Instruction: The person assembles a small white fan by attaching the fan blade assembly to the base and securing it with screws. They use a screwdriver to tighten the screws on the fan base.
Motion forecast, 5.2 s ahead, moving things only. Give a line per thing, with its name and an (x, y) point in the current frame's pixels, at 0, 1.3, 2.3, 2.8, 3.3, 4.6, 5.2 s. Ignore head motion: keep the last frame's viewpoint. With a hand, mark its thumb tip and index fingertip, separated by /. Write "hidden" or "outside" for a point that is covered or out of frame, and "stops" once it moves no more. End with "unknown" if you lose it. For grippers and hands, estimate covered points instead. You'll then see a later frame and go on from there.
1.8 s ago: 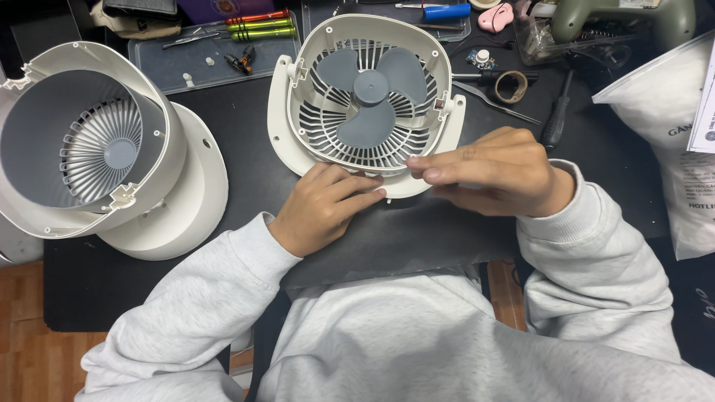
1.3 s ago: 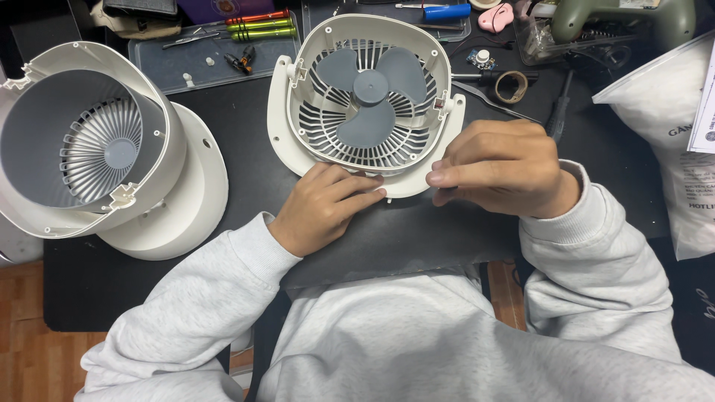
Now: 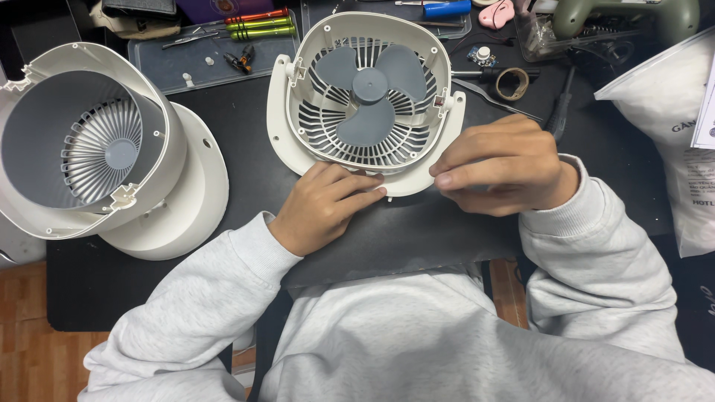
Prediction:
right hand: (441, 179)/(436, 188) (438, 190)/(442, 181) (451, 175)/(455, 173) (452, 175)/(453, 170) (442, 178)/(448, 173) (440, 176)/(458, 171) (455, 177)/(446, 179)

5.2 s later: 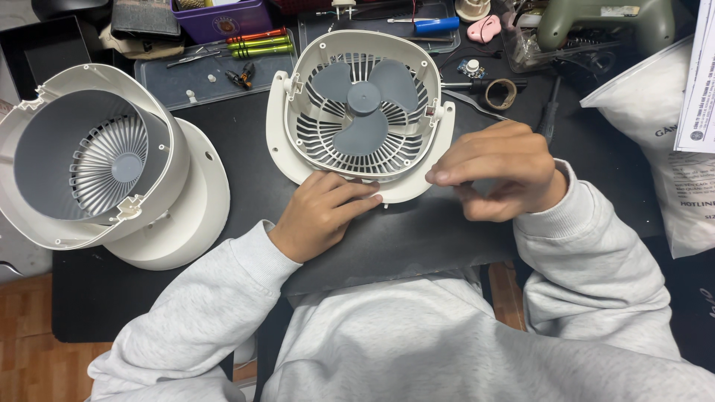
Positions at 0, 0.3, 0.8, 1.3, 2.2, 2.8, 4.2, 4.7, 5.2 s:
right hand: (446, 182)/(436, 184) (452, 180)/(449, 175) (440, 176)/(443, 178) (445, 178)/(445, 181) (449, 181)/(446, 184) (435, 188)/(447, 193) (446, 179)/(444, 183) (438, 183)/(442, 192) (449, 178)/(444, 181)

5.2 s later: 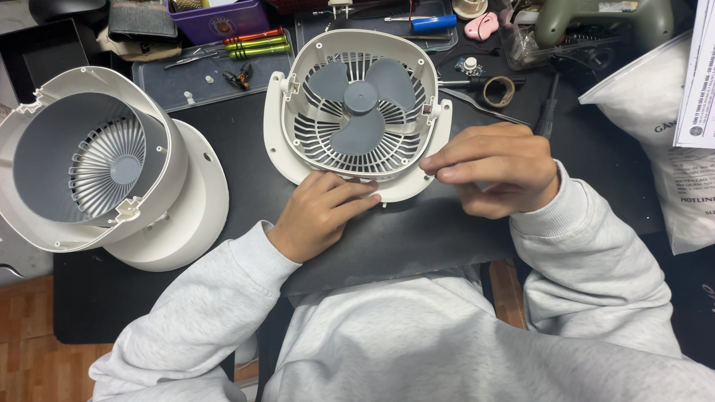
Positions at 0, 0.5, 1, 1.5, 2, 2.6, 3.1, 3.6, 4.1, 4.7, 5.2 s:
right hand: (446, 176)/(441, 180) (437, 176)/(440, 184) (454, 169)/(442, 171) (437, 182)/(443, 192) (441, 176)/(441, 186) (443, 183)/(446, 195) (456, 182)/(451, 192) (452, 178)/(446, 195) (446, 176)/(446, 184) (448, 183)/(444, 194) (450, 187)/(446, 198)

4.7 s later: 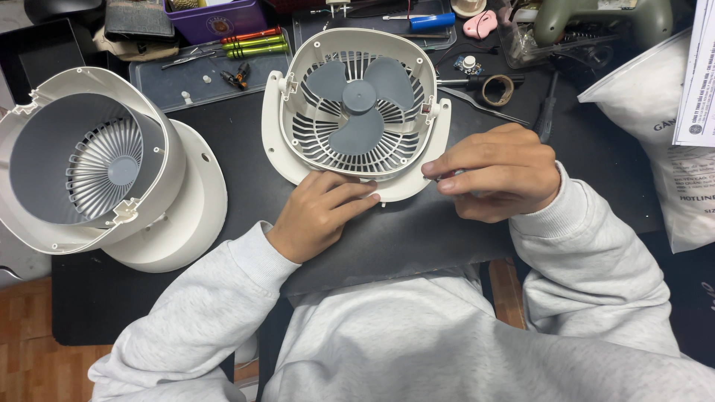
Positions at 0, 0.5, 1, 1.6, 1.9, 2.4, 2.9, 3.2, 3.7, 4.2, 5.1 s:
red-handled precision screwdriver: (449, 174) (451, 179) (451, 179) (450, 179) (445, 179) (444, 180) (447, 179) (448, 178) (449, 178) (448, 181) (469, 170)
right hand: (447, 183)/(443, 194) (449, 186)/(445, 198) (447, 187)/(444, 199) (446, 185)/(442, 198) (442, 185)/(438, 196) (446, 192)/(435, 199) (443, 186)/(439, 192) (446, 189)/(437, 200) (448, 187)/(440, 195) (437, 187)/(437, 198) (471, 183)/(467, 192)

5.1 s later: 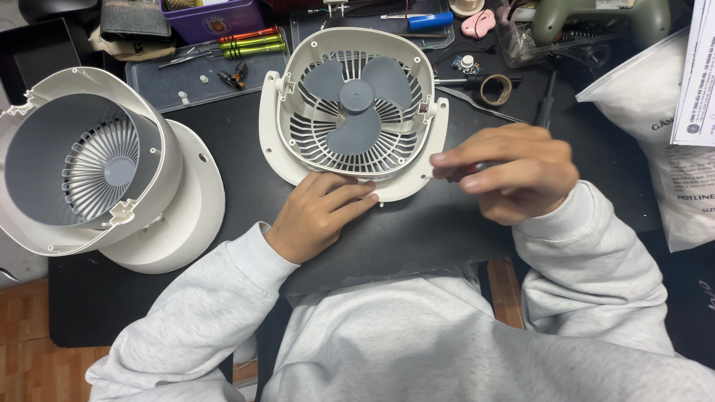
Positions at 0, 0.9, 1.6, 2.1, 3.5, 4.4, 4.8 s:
red-handled precision screwdriver: (467, 170) (505, 85) (493, 86) stops
left hand: (358, 197)/(376, 201) (351, 193)/(374, 195) (351, 193)/(377, 195) (349, 193)/(378, 194) (341, 194)/(373, 195) stops
right hand: (469, 183)/(465, 192) (519, 87)/(539, 66) (486, 80)/(510, 73) (490, 75)/(507, 67) (474, 94)/(514, 66) (483, 82)/(508, 79) (486, 87)/(512, 68)

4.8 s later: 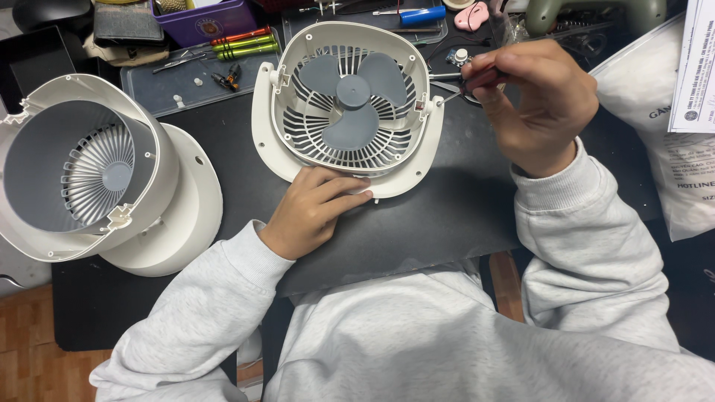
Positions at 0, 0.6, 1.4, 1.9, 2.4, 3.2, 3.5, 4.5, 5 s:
right hand: (477, 80)/(501, 60) (461, 85)/(498, 69) (497, 77)/(502, 60) (459, 92)/(496, 73) (476, 88)/(497, 63) (472, 79)/(503, 56) (484, 78)/(500, 58) (495, 79)/(508, 49) (494, 76)/(523, 37)

